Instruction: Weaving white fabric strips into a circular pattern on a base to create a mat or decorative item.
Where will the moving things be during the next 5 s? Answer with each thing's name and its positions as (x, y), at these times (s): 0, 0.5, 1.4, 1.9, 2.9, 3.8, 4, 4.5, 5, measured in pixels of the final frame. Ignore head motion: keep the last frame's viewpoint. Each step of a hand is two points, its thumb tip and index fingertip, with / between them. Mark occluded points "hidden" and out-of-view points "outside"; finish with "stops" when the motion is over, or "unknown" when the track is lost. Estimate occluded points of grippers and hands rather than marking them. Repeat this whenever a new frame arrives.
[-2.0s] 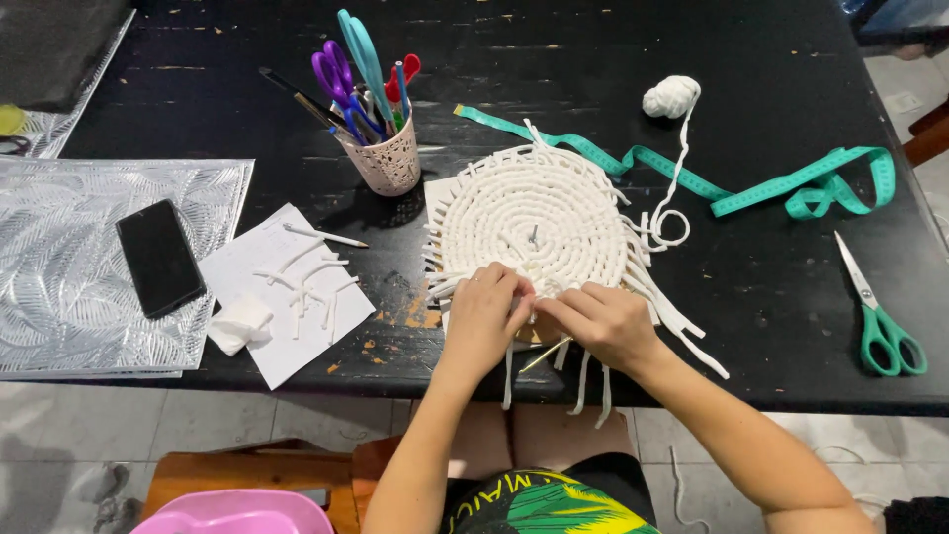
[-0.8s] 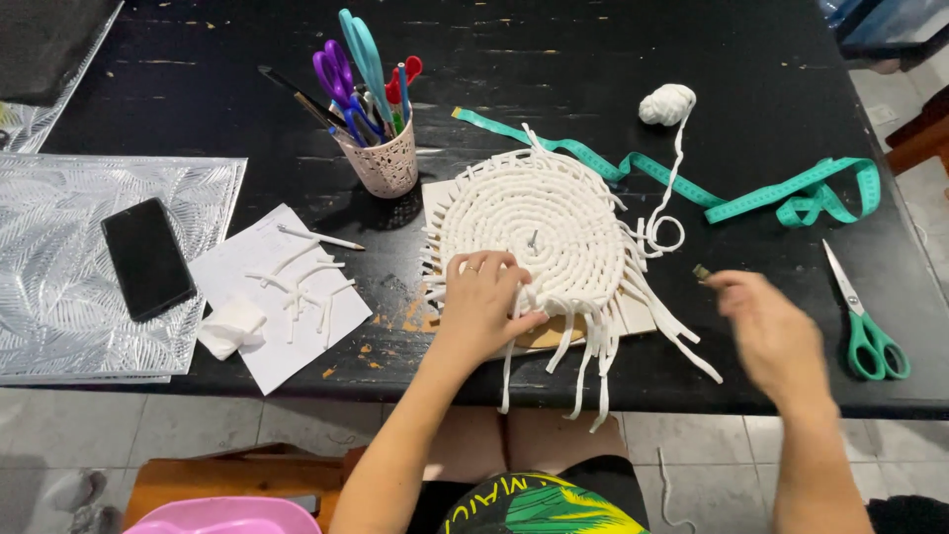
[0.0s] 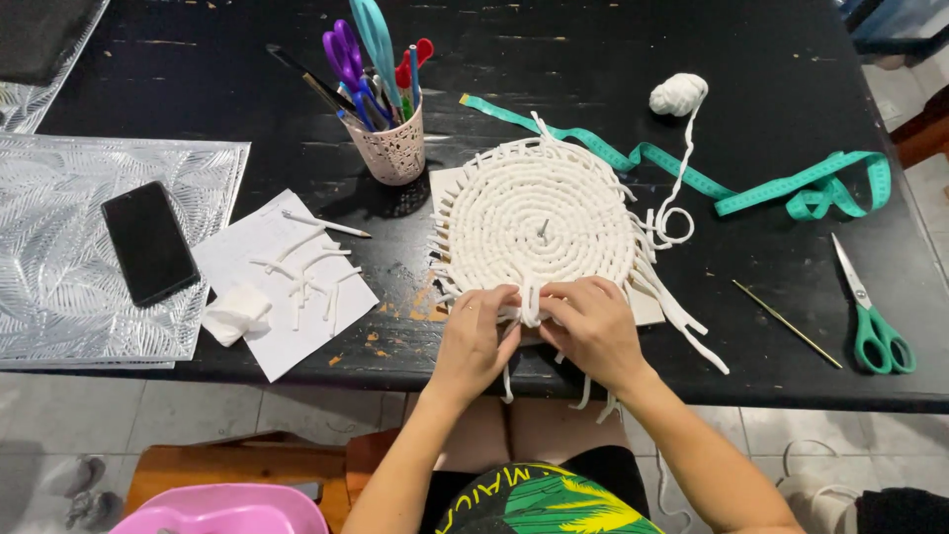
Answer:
white fabric weaving strips: (529, 306) (526, 322) (522, 352) (522, 352) (535, 347) (540, 340) (534, 324) (525, 332) (524, 336)
left hand: (515, 323)/(514, 285) (509, 327)/(518, 295) (516, 369)/(518, 306) (491, 372)/(494, 362) (537, 359)/(524, 357) (519, 343)/(522, 321) (523, 332)/(521, 327) (516, 330)/(519, 325) (516, 345)/(511, 339)
right hand: (541, 312)/(540, 304) (535, 319)/(535, 327) (536, 374)/(528, 311) (551, 342)/(547, 318) (550, 358)/(553, 341) (553, 336)/(536, 325) (546, 321)/(557, 306) (534, 339)/(531, 335) (528, 351)/(541, 335)

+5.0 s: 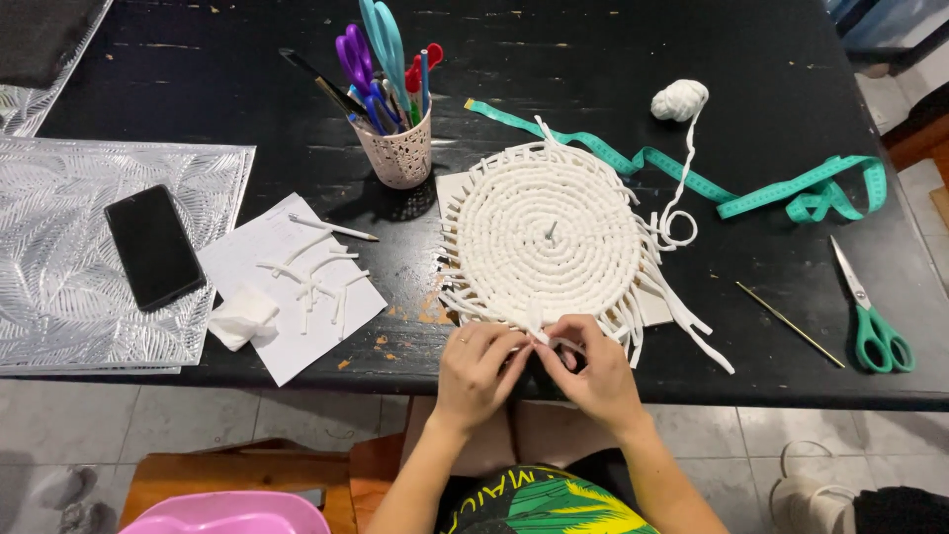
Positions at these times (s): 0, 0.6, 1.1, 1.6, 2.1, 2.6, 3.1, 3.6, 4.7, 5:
white fabric weaving strips: (537, 337) (540, 337) (546, 335) (539, 334) (536, 334) (534, 338) (565, 353) (561, 349) (553, 332) (555, 329)
left hand: (529, 346)/(524, 339) (533, 345)/(533, 329) (519, 329)/(530, 324) (518, 329)/(528, 327) (515, 339)/(521, 339) (509, 357)/(512, 360) (559, 359)/(555, 350) (545, 338)/(545, 335) stops
right hand: (541, 351)/(553, 336) (537, 351)/(549, 336) (566, 338)/(560, 334) (553, 342)/(549, 334) (547, 335)/(551, 332) (547, 331)/(555, 335) (548, 358)/(550, 340) (552, 345)/(558, 343) (560, 333)/(563, 328) (564, 332)/(567, 316)

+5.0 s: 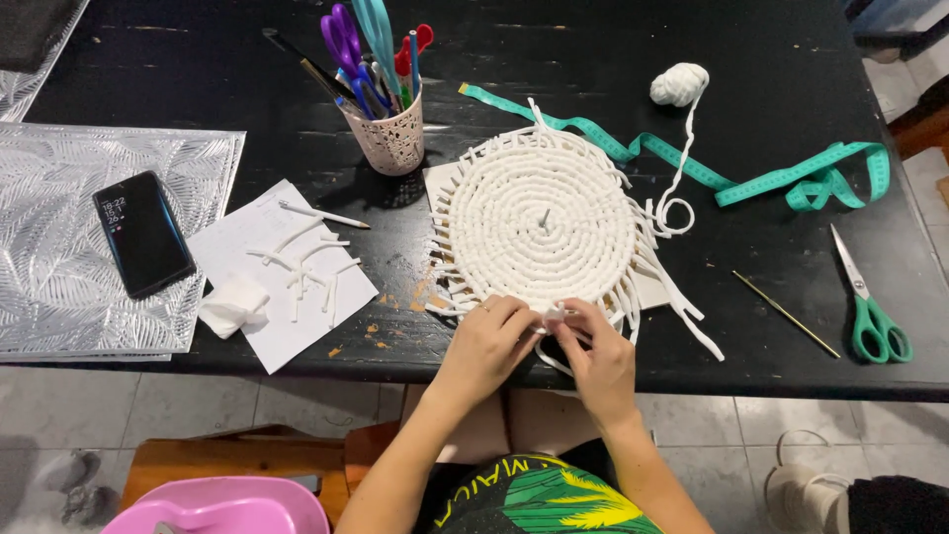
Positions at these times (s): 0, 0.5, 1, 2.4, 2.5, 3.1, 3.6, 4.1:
white fabric weaving strips: (549, 319) (540, 328) (541, 325) (544, 328) (543, 327) (539, 324) (536, 334) (539, 340)
left hand: (535, 330)/(535, 322) (532, 329)/(534, 323) (532, 327)/(536, 316) (529, 332)/(529, 334) (522, 331)/(524, 331) (528, 331)/(524, 332) (524, 342)/(515, 347) (546, 352)/(537, 368)
right hand: (557, 322)/(560, 306) (538, 334)/(543, 322) (545, 329)/(553, 323) (550, 335)/(550, 323) (564, 330)/(558, 325) (552, 322)/(551, 317) (548, 318)/(555, 322) (545, 318)/(541, 318)

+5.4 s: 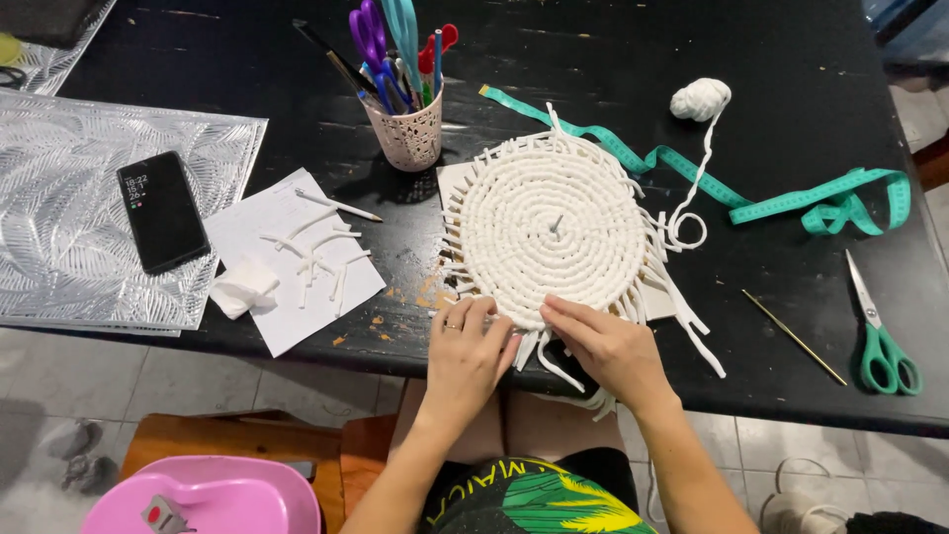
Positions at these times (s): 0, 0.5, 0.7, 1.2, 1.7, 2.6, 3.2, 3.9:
white fabric weaving strips: (531, 338) (537, 342) (546, 340) (559, 352) (554, 336) (561, 326) stops
left hand: (520, 332)/(505, 328) (513, 338)/(499, 322) (522, 349)/(509, 348) (553, 347)/(579, 355) (573, 365)/(557, 370) (558, 331)/(553, 322) (562, 334)/(557, 331) (546, 327)/(543, 332)
right hand: (558, 325)/(539, 314) (563, 328)/(557, 310) (560, 370)/(574, 358) (563, 385)/(578, 377) (570, 335)/(549, 333) (570, 328)/(567, 324) (567, 337)/(572, 334) (576, 345)/(577, 319)

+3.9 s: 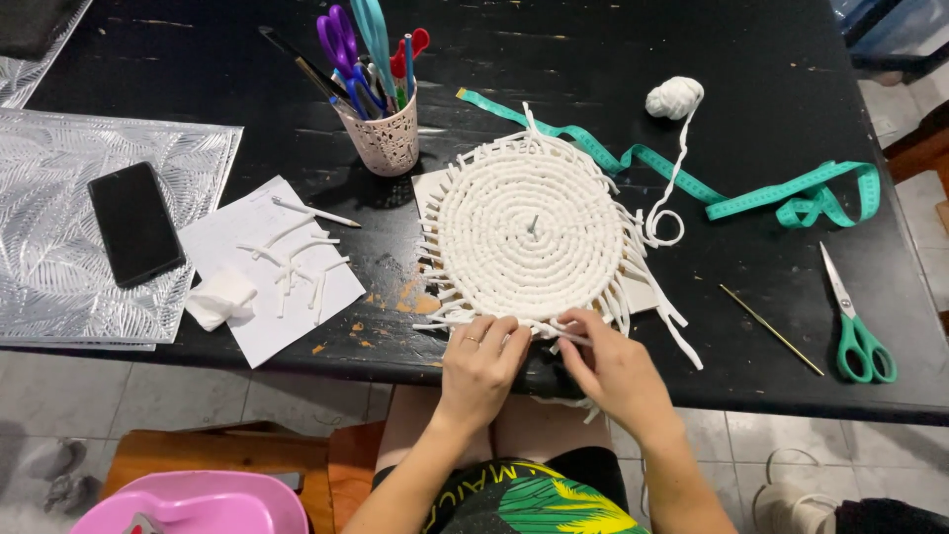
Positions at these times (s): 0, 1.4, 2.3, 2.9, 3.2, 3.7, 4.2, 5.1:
left hand: (527, 328)/(524, 333) (555, 325)/(556, 312) (538, 327)/(538, 320) (538, 332)/(534, 332) (544, 335)/(535, 331) (531, 337)/(534, 339) (537, 331)/(531, 340) (541, 327)/(547, 311)
right hand: (558, 344)/(558, 319) (545, 335)/(566, 316) (549, 331)/(546, 321) (546, 338)/(563, 326) (547, 337)/(562, 321) (552, 337)/(556, 320) (560, 323)/(558, 315) (570, 332)/(563, 308)

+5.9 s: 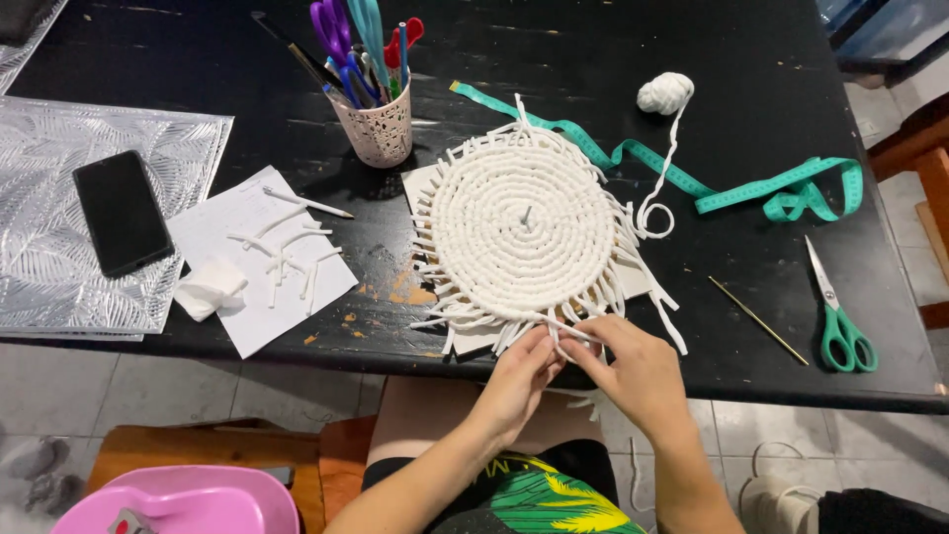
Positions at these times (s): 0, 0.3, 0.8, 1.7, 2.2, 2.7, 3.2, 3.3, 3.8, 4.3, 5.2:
white fabric weaving strips: (556, 335) (566, 342) (562, 312) (557, 323) (557, 320) (550, 315) (568, 315) (572, 313) (566, 309) (556, 317) (563, 318)
left hand: (552, 338)/(572, 329) (576, 365)/(566, 385) (558, 310)/(556, 305) (563, 347)/(544, 331) (534, 326)/(539, 321) (534, 332)/(519, 357) (565, 317)/(561, 314) (568, 308)/(565, 298) (557, 311)/(556, 306) (543, 318)/(543, 315) (548, 326)/(549, 323)
right hand: (567, 346)/(573, 335) (558, 327)/(547, 324) (568, 309)/(569, 302) (559, 327)/(565, 327) (574, 328)/(574, 317) (566, 314)/(565, 306) (571, 307)/(565, 309) (584, 306)/(576, 303) (568, 316)/(570, 305) (560, 324)/(564, 322) (567, 331)/(571, 305)

